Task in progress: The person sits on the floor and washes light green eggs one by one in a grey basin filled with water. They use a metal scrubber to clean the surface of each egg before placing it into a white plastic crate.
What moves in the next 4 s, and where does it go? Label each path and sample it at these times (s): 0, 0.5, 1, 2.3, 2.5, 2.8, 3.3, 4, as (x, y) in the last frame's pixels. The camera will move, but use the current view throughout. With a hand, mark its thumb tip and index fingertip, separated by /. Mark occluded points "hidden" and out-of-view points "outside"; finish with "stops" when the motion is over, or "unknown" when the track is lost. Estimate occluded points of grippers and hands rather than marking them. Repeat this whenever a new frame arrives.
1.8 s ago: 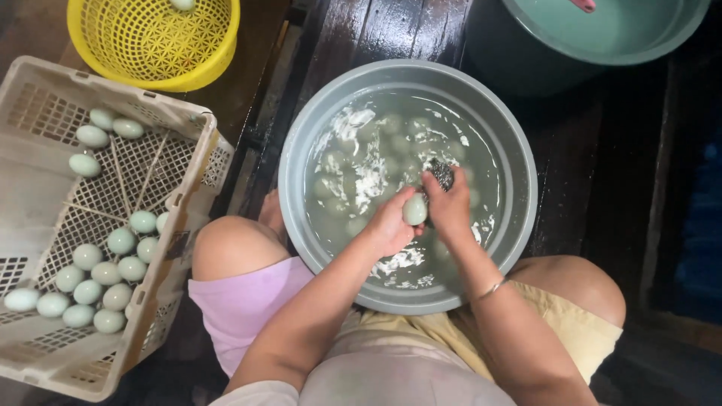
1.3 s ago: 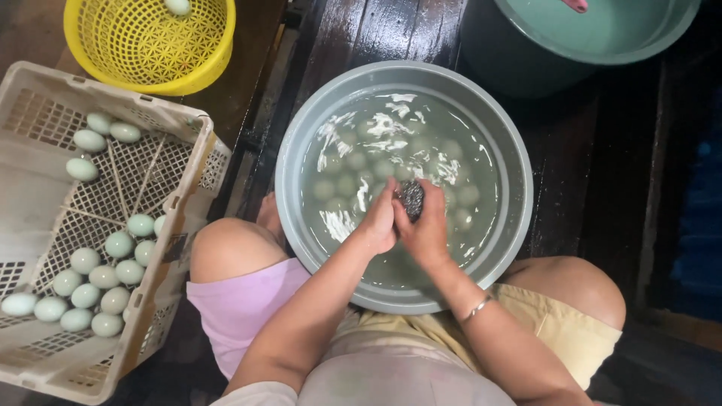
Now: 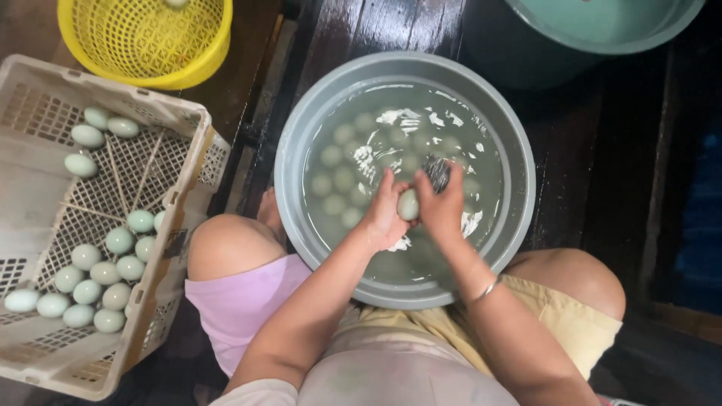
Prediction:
light green egg: (408, 204) (413, 205) hidden (407, 207) (403, 194) (390, 185) (397, 188) (407, 193)
metal scrubber: (437, 174) (435, 170) (406, 193) (433, 170) (426, 184) (430, 175) (411, 189) (426, 182)
left hand: (385, 169)/(412, 189) (418, 179)/(417, 193) (393, 168)/(401, 174) (410, 185)/(415, 194) (394, 164)/(411, 185) (383, 165)/(398, 179) (398, 173)/(406, 190) (397, 170)/(417, 173)
right hand: (419, 175)/(444, 161) (418, 175)/(440, 159) (390, 192)/(411, 170) (417, 170)/(438, 160) (414, 196)/(429, 172) (414, 175)/(432, 159) (390, 193)/(422, 170) (418, 200)/(430, 173)

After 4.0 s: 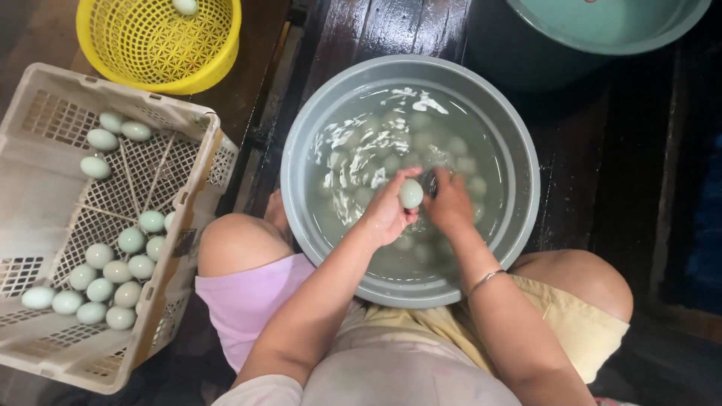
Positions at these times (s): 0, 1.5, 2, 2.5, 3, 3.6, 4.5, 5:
metal scrubber: (430, 183) (423, 187) (433, 188) (413, 187) (438, 169) (423, 183) (430, 182) (428, 179)
left hand: (400, 170)/(420, 173) (404, 180)/(415, 177) (398, 170)/(417, 169) (395, 169)/(411, 181) (410, 179)/(418, 186) (403, 180)/(410, 186) (398, 162)/(403, 172) (405, 175)/(410, 182)
right hand: (422, 200)/(434, 173) (417, 174)/(436, 162) (423, 206)/(435, 178) (393, 188)/(417, 165) (419, 169)/(436, 159) (403, 182)/(428, 164) (411, 182)/(434, 163) (417, 176)/(436, 165)

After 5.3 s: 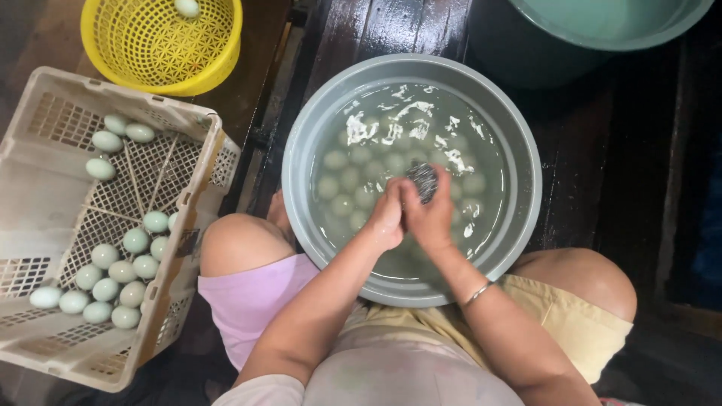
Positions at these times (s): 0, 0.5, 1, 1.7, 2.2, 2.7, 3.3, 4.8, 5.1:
metal scrubber: (422, 182) (433, 170) (436, 177) (437, 170) (416, 182) (434, 188) (435, 174) (421, 181) (439, 165)
left hand: (399, 174)/(411, 182) (408, 174)/(413, 185) (388, 171)/(404, 176) (392, 171)/(415, 184) (389, 165)/(402, 167) (412, 173)/(416, 185) (404, 174)/(414, 186) (396, 170)/(408, 184) (396, 167)/(415, 183)
right hand: (406, 179)/(434, 162) (418, 172)/(439, 160) (420, 180)/(439, 172) (422, 172)/(444, 158) (399, 187)/(428, 161) (425, 198)/(440, 182) (426, 173)/(444, 163) (402, 184)/(431, 160) (423, 167)/(448, 148)

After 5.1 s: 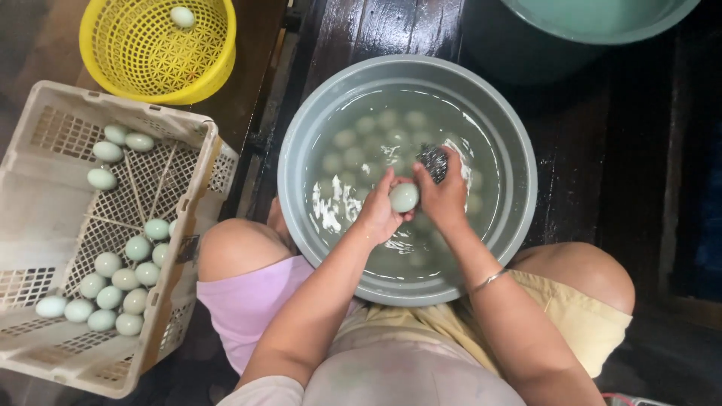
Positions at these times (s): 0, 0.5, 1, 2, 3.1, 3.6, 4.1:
light green egg: (404, 197) (392, 183) (395, 186) (401, 192) hidden hidden (401, 185)
metal scrubber: (433, 164) (433, 168) (411, 182) (434, 166) (414, 178) (413, 179) (432, 183)
left hand: (391, 167)/(411, 183) (378, 164)/(403, 171) (400, 166)/(417, 175) (392, 176)/(409, 178) (377, 169)/(403, 188) (382, 170)/(404, 188) (393, 174)/(407, 170)
right hand: (418, 166)/(442, 146) (421, 170)/(440, 154) (422, 168)/(440, 155) (419, 170)/(442, 152) (396, 183)/(423, 163) (398, 181)/(422, 160) (419, 192)/(436, 177)

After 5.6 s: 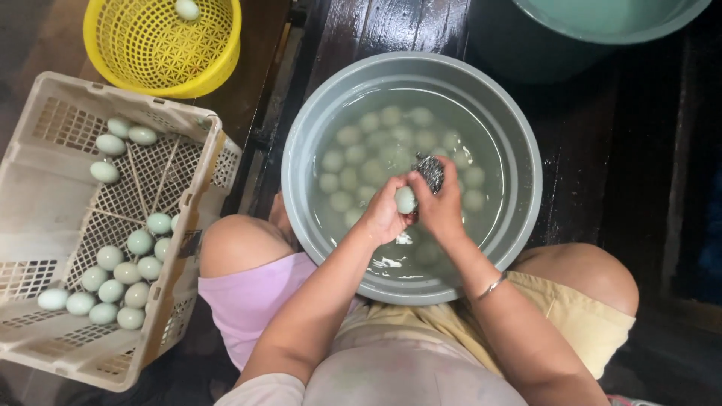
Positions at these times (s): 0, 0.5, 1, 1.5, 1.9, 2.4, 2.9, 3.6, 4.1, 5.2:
metal scrubber: (429, 173) (428, 175) (417, 177) (433, 169) (431, 174) (430, 193) (434, 170) (433, 171) (430, 178) (437, 169)
left hand: (406, 177)/(416, 181) (403, 179)/(390, 179) (404, 172)/(410, 180) (408, 176)/(414, 187) (405, 177)/(413, 186) (399, 171)/(406, 183) (405, 174)/(418, 190) (400, 172)/(418, 186) (398, 175)/(398, 181) (409, 175)/(418, 193)
right hand: (414, 176)/(432, 158) (423, 189)/(435, 165) (400, 177)/(418, 159) (418, 169)/(437, 156) (414, 175)/(438, 158) (423, 204)/(435, 189) (417, 171)/(436, 160) (417, 173)/(437, 160) (412, 181)/(431, 166) (419, 167)/(441, 154)

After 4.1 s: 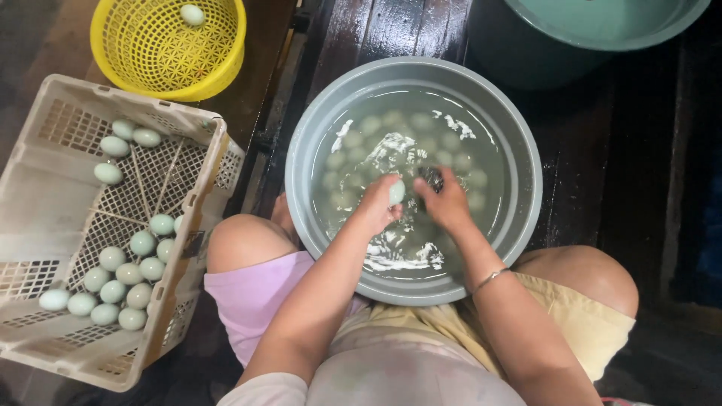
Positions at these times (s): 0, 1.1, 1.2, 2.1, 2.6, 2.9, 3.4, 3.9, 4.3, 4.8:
light green egg: (396, 192) (409, 198) (403, 191) (409, 199) (409, 194) (364, 175) (242, 125) (126, 268) (142, 285) hidden
metal scrubber: (431, 179) (438, 170) (433, 175) (432, 175) (436, 175) (426, 185) (423, 186) (420, 190) stops
left hand: (399, 176)/(399, 182) (411, 176)/(419, 193) (401, 170)/(414, 188) (413, 174)/(418, 191) (409, 173)/(412, 179) (402, 201)/(402, 199) (266, 134)/(248, 106) (139, 271)/(127, 264) (154, 288)/(146, 283) (157, 286)/(140, 283)
right hand: (413, 182)/(432, 168) (420, 168)/(442, 155) (421, 180)/(440, 164) (415, 173)/(433, 165) (419, 176)/(440, 166) (409, 190)/(431, 177) (405, 193)/(426, 177) (402, 197)/(423, 183) (404, 200)/(426, 183) (404, 202)/(424, 185)

